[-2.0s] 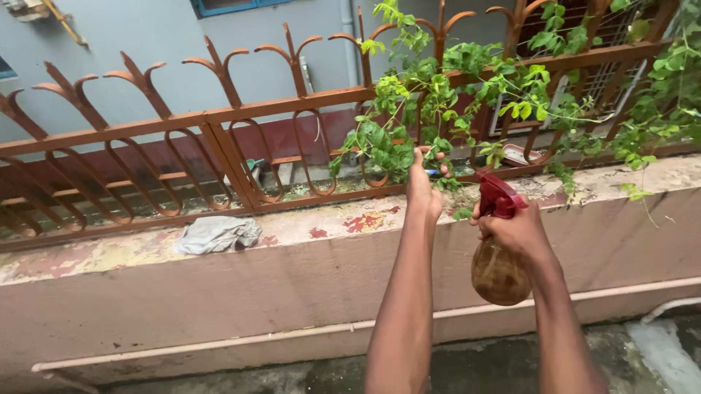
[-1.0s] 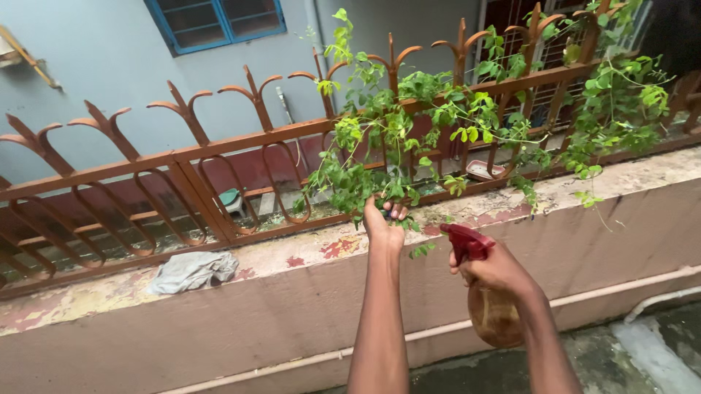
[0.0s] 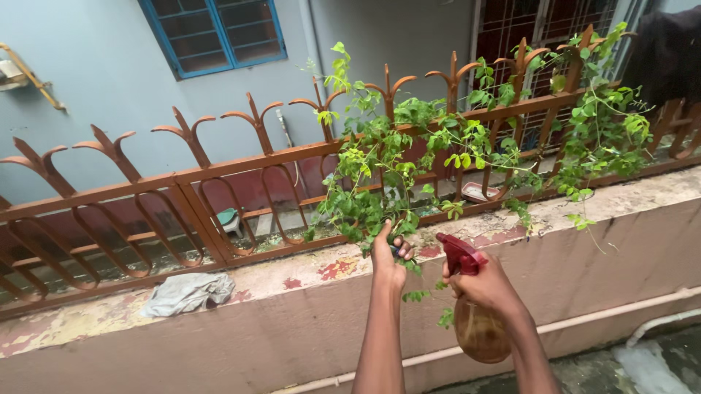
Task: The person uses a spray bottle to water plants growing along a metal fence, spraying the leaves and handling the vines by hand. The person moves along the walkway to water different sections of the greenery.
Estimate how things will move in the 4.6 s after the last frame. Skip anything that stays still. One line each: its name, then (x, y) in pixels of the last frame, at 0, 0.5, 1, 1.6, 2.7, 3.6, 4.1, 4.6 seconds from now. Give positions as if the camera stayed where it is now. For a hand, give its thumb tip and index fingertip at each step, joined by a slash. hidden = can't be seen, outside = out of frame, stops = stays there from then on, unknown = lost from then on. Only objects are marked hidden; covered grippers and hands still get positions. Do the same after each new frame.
amber spray bottle with red trigger head: (478, 306) (482, 276) (477, 266) (450, 258) (464, 264) (477, 266) (462, 254) (464, 255)
left hand: (388, 220)/(393, 228) (383, 194)/(393, 204) (385, 180)/(395, 188) (373, 175)/(379, 179) (372, 180)/(394, 188) (373, 203)/(383, 199) (357, 193)/(366, 183) (369, 186)/(375, 180)
right hand: (453, 282)/(447, 272) (458, 249)/(455, 243) (447, 240)/(444, 235) (425, 232)/(420, 226) (447, 242)/(444, 239) (460, 251)/(455, 242) (440, 229)/(437, 223) (440, 228)/(439, 224)

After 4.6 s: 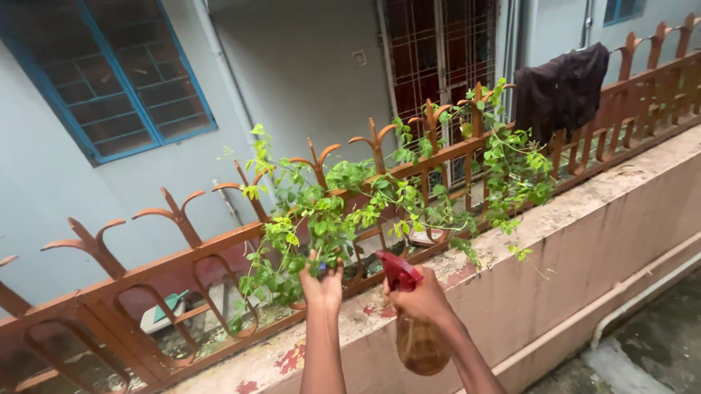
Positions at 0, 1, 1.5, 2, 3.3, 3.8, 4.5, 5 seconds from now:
amber spray bottle with red trigger head: (417, 320) (428, 351) (433, 354) (447, 360) (444, 318) (439, 284) (411, 253) (398, 258)
left hand: (310, 257)/(316, 250) (311, 293)/(321, 287) (322, 287)/(324, 282) (319, 296)/(322, 290) (342, 365)/(343, 332) (227, 199)/(247, 182) (333, 185)/(325, 192) (342, 191)/(328, 193)
right hand: (388, 295)/(387, 291) (402, 327)/(398, 320) (405, 334)/(403, 327) (423, 344)/(417, 339) (431, 331)/(423, 320) (423, 291)/(417, 285) (393, 255)/(396, 253) (382, 250)/(381, 250)

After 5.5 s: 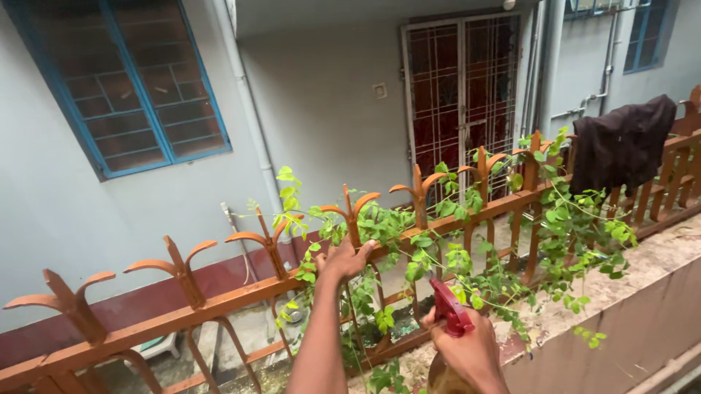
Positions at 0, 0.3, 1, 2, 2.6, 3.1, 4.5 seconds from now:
amber spray bottle with red trigger head: (451, 339) (440, 339) (437, 335) (425, 321) (416, 331) (426, 324) (468, 345)
left hand: (375, 243)/(350, 234) (381, 243)/(348, 235) (380, 246)/(352, 238) (370, 246)/(338, 240) stops
right hand: (431, 321)/(430, 315) (423, 326)/(418, 319) (423, 322)/(420, 310) (408, 311)/(406, 301) (394, 312)/(395, 303) (404, 304)/(405, 300) (444, 336)/(448, 338)

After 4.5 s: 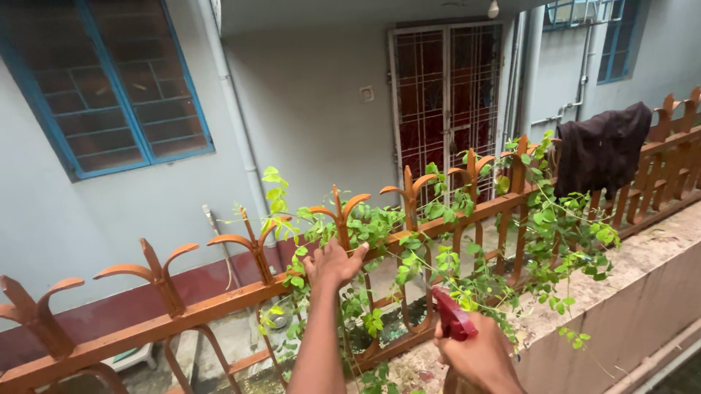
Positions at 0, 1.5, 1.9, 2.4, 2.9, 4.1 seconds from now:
amber spray bottle with red trigger head: (461, 344) (505, 359) (530, 368) (527, 390) (541, 379) (560, 393)
left hand: (365, 247)/(333, 242) (430, 270)/(417, 281) (429, 271)/(430, 266) (425, 270)/(424, 265) (416, 278)/(427, 270) (418, 273)/(433, 270)
right hand: (437, 336)/(441, 337) (486, 353)/(483, 350) (506, 364)/(507, 365) outside/(505, 388) (522, 388)/(523, 387) (535, 393)/(527, 381)

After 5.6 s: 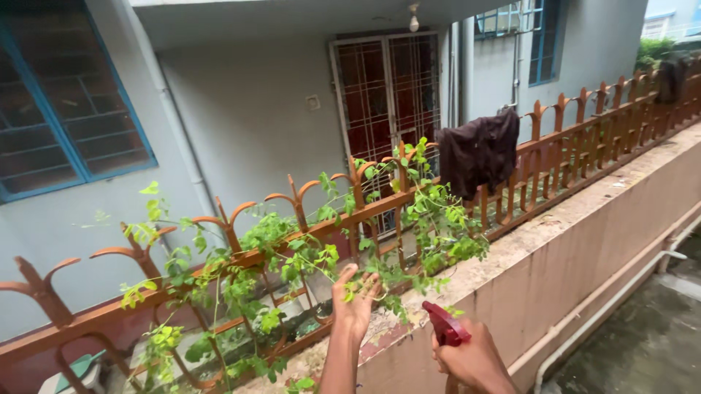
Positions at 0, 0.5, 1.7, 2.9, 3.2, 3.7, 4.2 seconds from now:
amber spray bottle with red trigger head: (453, 348) (455, 363) (478, 376) (459, 343) (416, 303) (397, 288) (397, 277)
left hand: (353, 270)/(352, 267) (349, 287)/(349, 284) (348, 270)/(379, 273) (367, 256)/(367, 275) (328, 291)/(305, 322) (306, 214)/(301, 219) (330, 224)/(324, 212)
right hand: (437, 346)/(435, 346) (436, 361)/(436, 361) (459, 372)/(462, 375) (440, 338)/(437, 334) (394, 284)/(388, 281) (368, 251)/(369, 254) (372, 249)/(370, 248)

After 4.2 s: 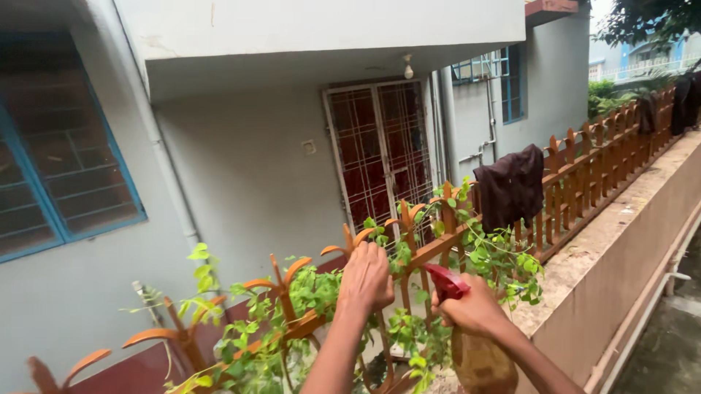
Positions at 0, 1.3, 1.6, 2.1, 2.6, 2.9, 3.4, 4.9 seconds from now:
amber spray bottle with red trigger head: (475, 337) (471, 309) (469, 316) (471, 326) (474, 316) (473, 314) (474, 305) (458, 308)
left hand: (386, 278)/(377, 264) (369, 276)/(368, 256) (370, 277)/(364, 276) (366, 282)/(361, 279) (370, 282)/(362, 279) (373, 283)/(361, 278) (374, 284)/(362, 277) (390, 251)/(376, 246)
right hand: (440, 305)/(437, 303) (458, 311)/(449, 306) (456, 321)/(449, 316) (453, 329)/(451, 327) (461, 321)/(457, 321) (459, 322)/(452, 316) (460, 309)/(456, 310) (443, 314)/(442, 309)

